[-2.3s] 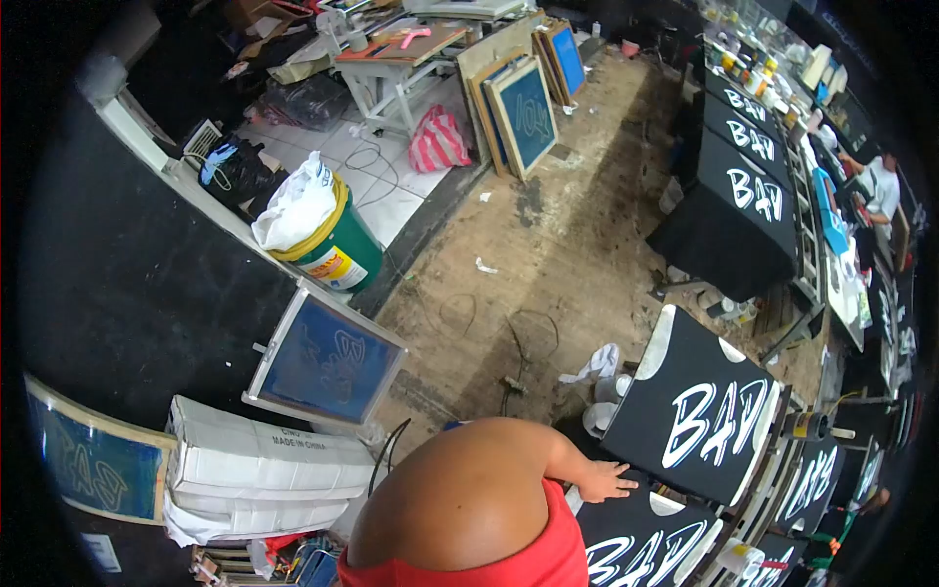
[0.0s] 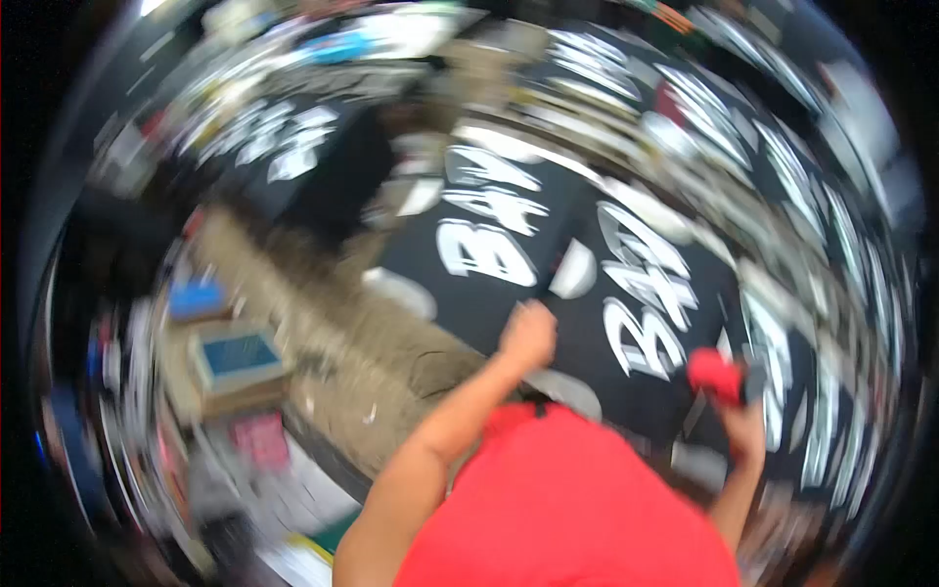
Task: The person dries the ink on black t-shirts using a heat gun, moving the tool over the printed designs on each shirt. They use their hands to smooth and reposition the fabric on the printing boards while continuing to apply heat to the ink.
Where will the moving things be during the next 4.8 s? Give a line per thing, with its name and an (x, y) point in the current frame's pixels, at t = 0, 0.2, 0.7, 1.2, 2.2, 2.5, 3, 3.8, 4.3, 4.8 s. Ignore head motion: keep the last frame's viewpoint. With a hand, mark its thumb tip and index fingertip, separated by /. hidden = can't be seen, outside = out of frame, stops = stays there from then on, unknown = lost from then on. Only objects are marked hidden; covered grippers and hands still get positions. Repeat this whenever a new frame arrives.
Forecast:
red and black heat gun: hidden (731, 429) (737, 514) (734, 538) (754, 556) outside hidden hidden (824, 557) (826, 544)
left hand: (548, 333)/(545, 323) (601, 337)/(611, 313) (668, 337)/(681, 305) (668, 334)/(680, 305) (707, 427)/(707, 423) (677, 574)/(671, 568) (697, 582)/(698, 579) (784, 541)/(783, 538) (792, 494)/(793, 491) (802, 459)/(802, 451)

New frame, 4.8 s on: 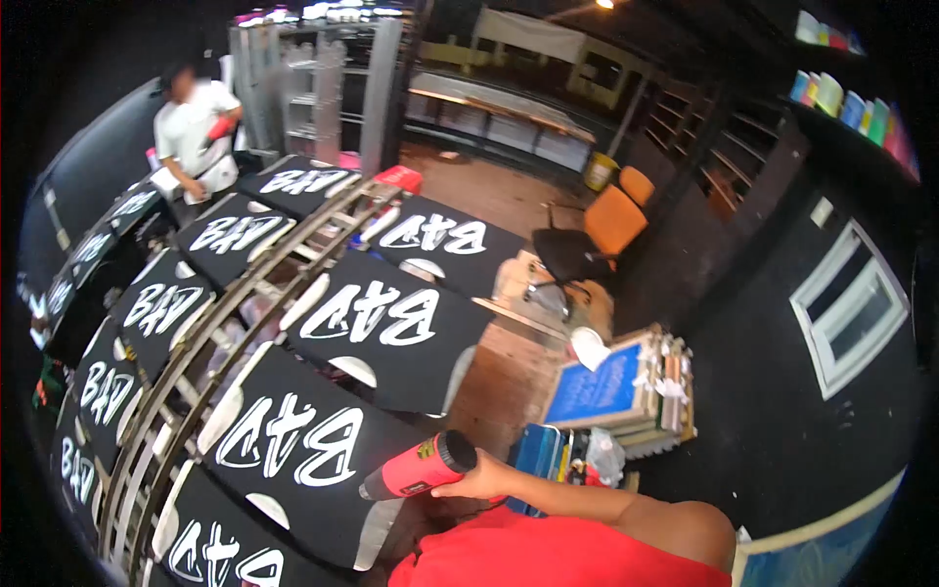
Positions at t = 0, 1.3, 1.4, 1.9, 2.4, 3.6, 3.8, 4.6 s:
red and black heat gun: (420, 467) (248, 543) (245, 536) (265, 502) (182, 517) (161, 509) (154, 504) (157, 516)
left hand: outside/(247, 582) outside outside outside outside outside stops
right hand: (437, 491)/(428, 463) (270, 570)/(266, 546) (266, 563)/(264, 540) (276, 524)/(277, 508) (196, 530)/(188, 512) (171, 520)/(167, 500) (167, 513)/(153, 496) (167, 522)/(164, 505)

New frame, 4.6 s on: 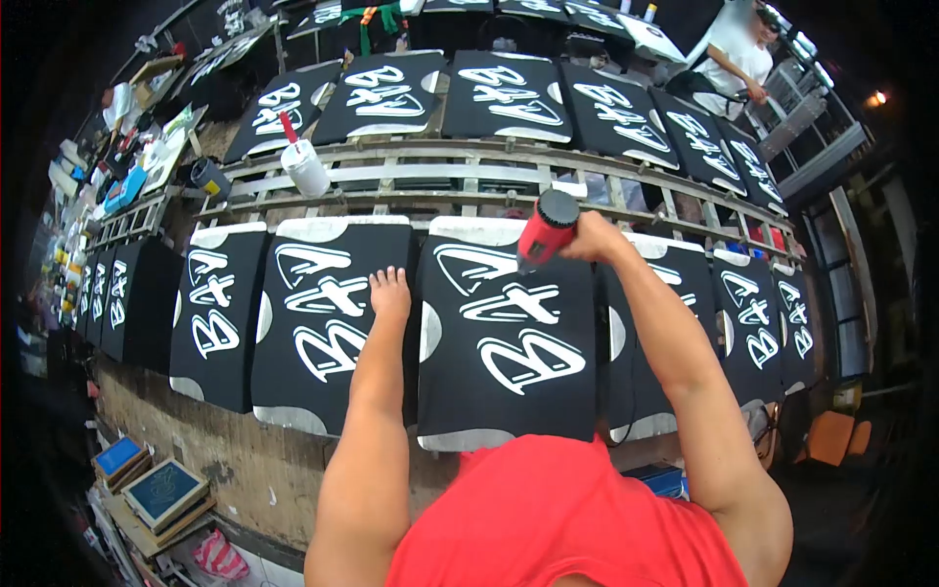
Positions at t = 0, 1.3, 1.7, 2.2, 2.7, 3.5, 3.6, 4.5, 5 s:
red and black heat gun: (547, 230) (553, 225) (519, 225) (485, 210) (440, 212) (488, 210) (504, 215) (550, 237) (516, 230)
right hand: (561, 249)/(567, 236) (571, 247)/(579, 236) (545, 239)/(549, 227) (509, 229)/(516, 224) (464, 229)/(471, 214) (511, 231)/(521, 216) (520, 233)/(529, 218) (565, 258)/(574, 244) (531, 247)/(543, 232)

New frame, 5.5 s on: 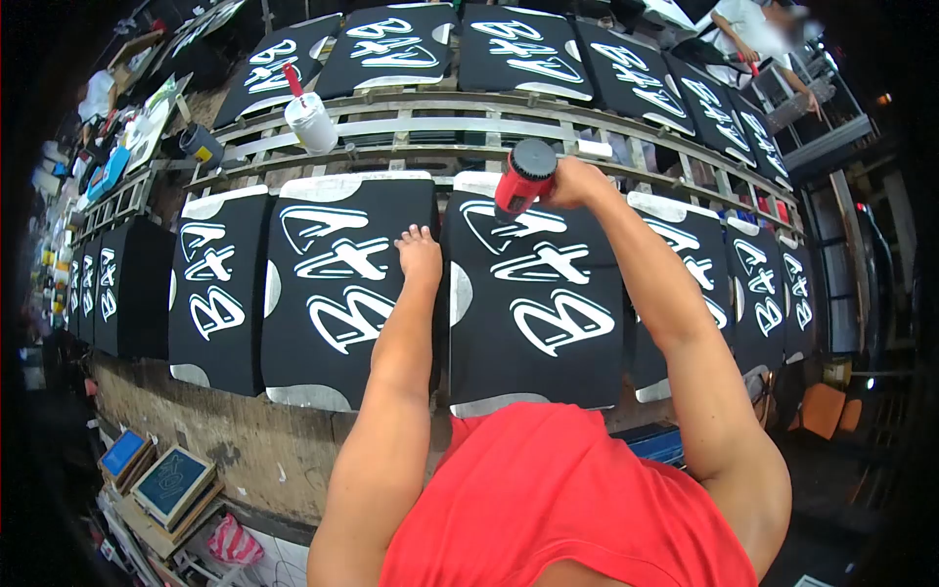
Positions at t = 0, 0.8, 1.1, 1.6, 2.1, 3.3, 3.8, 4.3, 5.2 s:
red and black heat gun: (524, 178) (477, 175) (505, 199) (545, 193) (603, 203) (513, 191) (524, 233) (560, 217) (628, 232)
right hand: (546, 194)/(549, 182) (502, 192)/(511, 177) (531, 219)/(536, 200) (570, 210)/(576, 195) (617, 223)/(621, 206) (535, 212)/(540, 198) (551, 248)/(554, 234) (583, 233)/(587, 219) (643, 249)/(646, 234)

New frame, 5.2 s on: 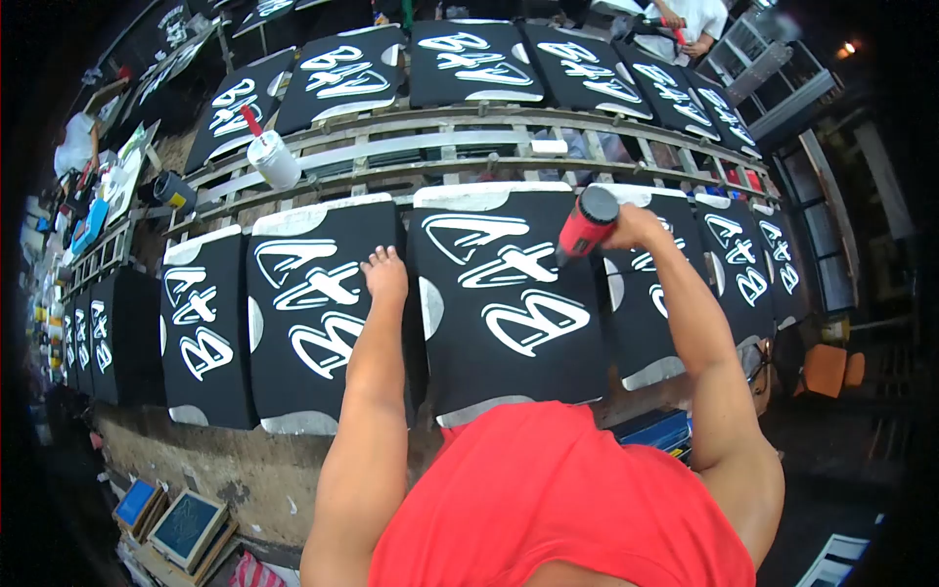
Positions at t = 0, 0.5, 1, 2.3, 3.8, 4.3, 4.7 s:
red and black heat gun: (587, 223) (549, 231) (528, 234) (577, 255) (580, 222) (546, 219) (515, 230)
right hand: (603, 238)/(605, 222) (570, 248)/(576, 233) (550, 245)/(554, 232) (600, 275)/(605, 261) (599, 238)/(600, 221) (568, 237)/(566, 219) (540, 247)/(543, 233)

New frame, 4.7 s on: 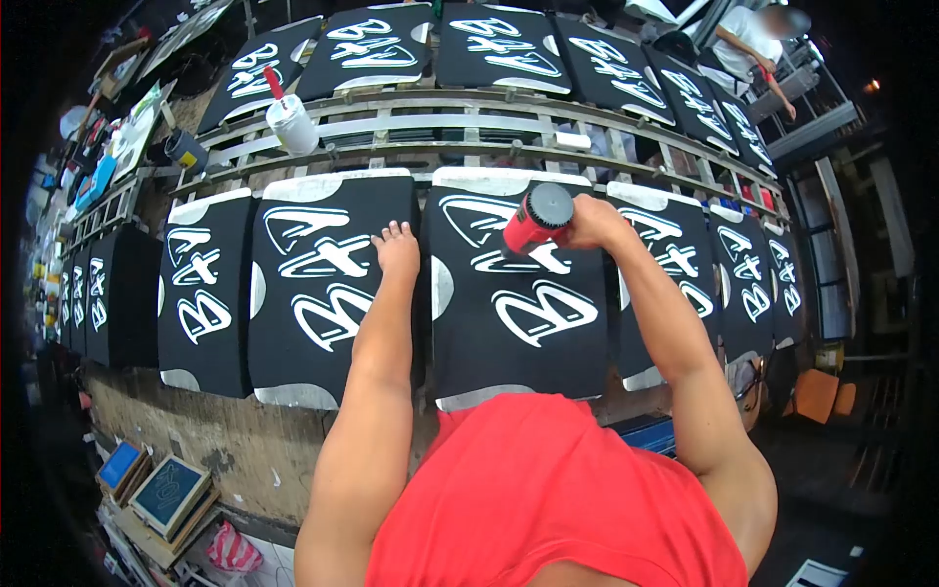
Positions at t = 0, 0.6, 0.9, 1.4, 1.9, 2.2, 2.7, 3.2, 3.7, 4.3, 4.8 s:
red and black heat gun: (537, 217) (530, 231) (576, 219) (606, 251) (545, 242) (513, 243) (556, 268) (570, 270) (604, 260) (644, 299) (603, 279)
right hand: (560, 238)/(564, 224) (559, 246)/(563, 235) (593, 240)/(597, 227) (621, 274)/(625, 258) (566, 262)/(571, 247) (535, 265)/(543, 254) (576, 290)/(585, 275) (585, 297)/(587, 278) (619, 287)/(622, 268) (657, 324)/(659, 304) (611, 303)/(616, 284)

